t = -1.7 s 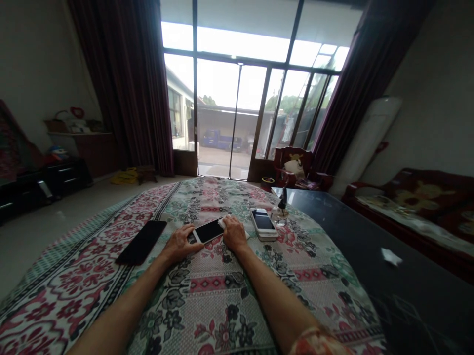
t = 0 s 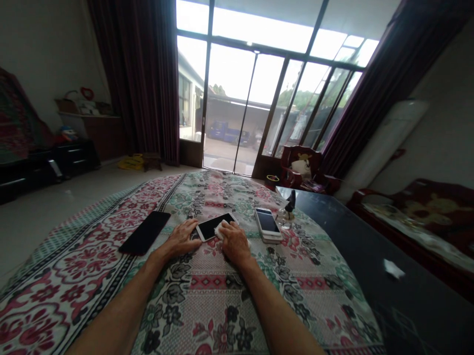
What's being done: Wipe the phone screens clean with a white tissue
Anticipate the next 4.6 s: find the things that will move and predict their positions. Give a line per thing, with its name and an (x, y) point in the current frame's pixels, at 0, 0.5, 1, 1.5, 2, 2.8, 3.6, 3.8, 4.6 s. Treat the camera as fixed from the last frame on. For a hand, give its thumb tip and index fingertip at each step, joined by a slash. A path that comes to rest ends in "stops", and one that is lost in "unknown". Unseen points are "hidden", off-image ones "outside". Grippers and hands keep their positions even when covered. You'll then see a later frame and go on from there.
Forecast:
white tissue: (220, 230) (215, 232) (224, 229) (224, 226) (210, 223) (201, 225) (209, 226) (202, 229) (209, 226)
right hand: (225, 235)/(216, 232) (217, 242)/(211, 239) (229, 234)/(221, 232) (228, 235)/(221, 228) (213, 227)/(209, 228) (203, 233)/(198, 232) (211, 231)/(208, 233) (205, 234)/(202, 236) (211, 229)/(206, 229)

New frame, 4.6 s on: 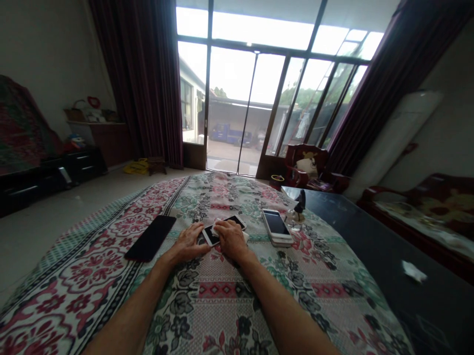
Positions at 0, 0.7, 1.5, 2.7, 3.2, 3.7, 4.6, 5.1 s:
white tissue: (216, 230) (222, 232) (209, 242) (237, 226) (216, 234) (236, 225) (229, 223) (218, 228)
right hand: (218, 233)/(212, 233) (230, 233)/(223, 237) (215, 245)/(206, 244) (244, 231)/(237, 224) (219, 244)/(212, 240) (241, 232)/(235, 224) (233, 227)/(226, 223) (223, 232)/(216, 233)

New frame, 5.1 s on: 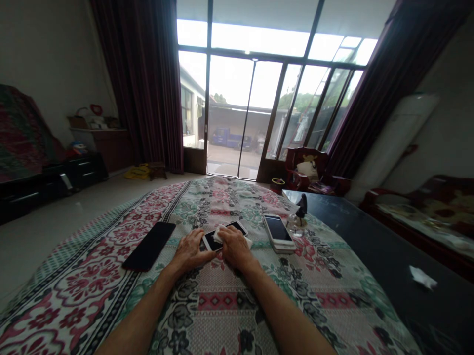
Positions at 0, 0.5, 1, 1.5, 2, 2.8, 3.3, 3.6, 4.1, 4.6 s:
white tissue: (218, 235) (219, 236) (231, 230) (210, 237) (235, 228) (233, 227) (212, 238) (231, 230) (219, 242) (236, 232)
right hand: (223, 239)/(216, 240) (222, 242)/(217, 241) (237, 234)/(230, 229) (214, 247)/(209, 244) (239, 233)/(233, 227) (239, 232)/(232, 227) (213, 251)/(208, 246) (236, 235)/(229, 232) (224, 252)/(216, 250) (244, 241)/(235, 230)

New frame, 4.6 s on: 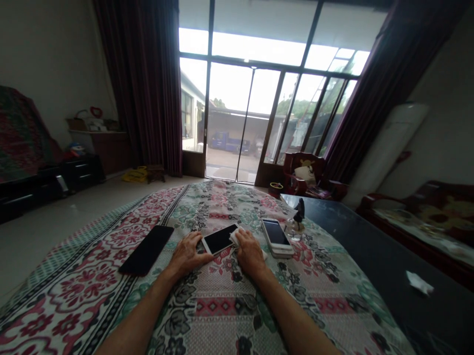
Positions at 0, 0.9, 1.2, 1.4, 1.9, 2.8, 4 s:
white tissue: (235, 236) (232, 234) (231, 235) (229, 236) (222, 242) (228, 252) (217, 240)
left hand: (211, 255)/(205, 238) (215, 257)/(208, 241) (215, 257)/(209, 237) (217, 259)/(212, 241) (217, 259)/(214, 250) (227, 259)/(230, 242) (215, 246)/(217, 248)
right hand: (242, 245)/(233, 234) (238, 244)/(232, 232) (237, 244)/(231, 233) (235, 245)/(228, 235) (229, 257)/(219, 243) (242, 241)/(234, 232) (214, 258)/(232, 234)

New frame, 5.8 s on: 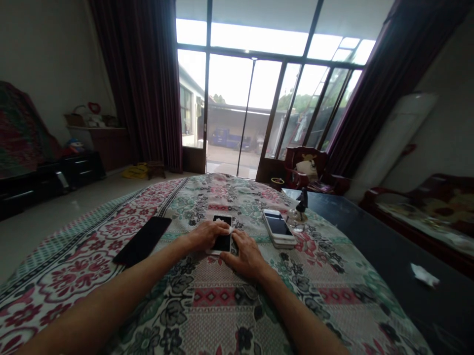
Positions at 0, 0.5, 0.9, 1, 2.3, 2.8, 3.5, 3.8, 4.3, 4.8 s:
white tissue: (230, 230) (230, 226) (230, 217) (230, 223) (221, 220) (216, 245) (220, 219) (219, 236) (217, 223) (219, 225)
left hand: (219, 241)/(233, 242) (217, 233)/(231, 236) (221, 223)/(230, 227) (219, 230)/(232, 232) (210, 226)/(222, 227) (205, 249)/(219, 255) (211, 225)/(223, 225) (206, 245)/(223, 243) (207, 229)/(220, 229) (210, 234)/(223, 232)

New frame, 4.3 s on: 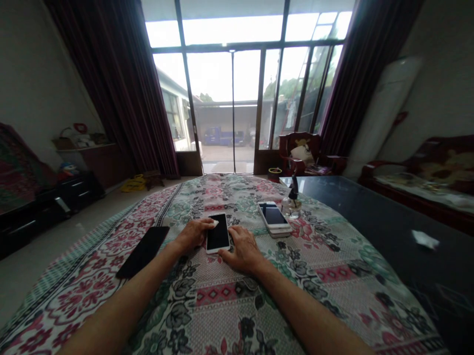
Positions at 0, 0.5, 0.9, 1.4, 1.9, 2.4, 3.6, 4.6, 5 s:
white tissue: (214, 223) (216, 224) (223, 228) (223, 212) (224, 233) (224, 241) (212, 221) (213, 215) (213, 220)
left hand: (205, 230)/(218, 229) (208, 235)/(221, 231) (215, 237)/(227, 237) (218, 221)/(228, 220) (219, 245)/(229, 239) (221, 253)/(231, 250) (208, 230)/(218, 228) (208, 223)/(220, 217) (211, 227)/(218, 228)

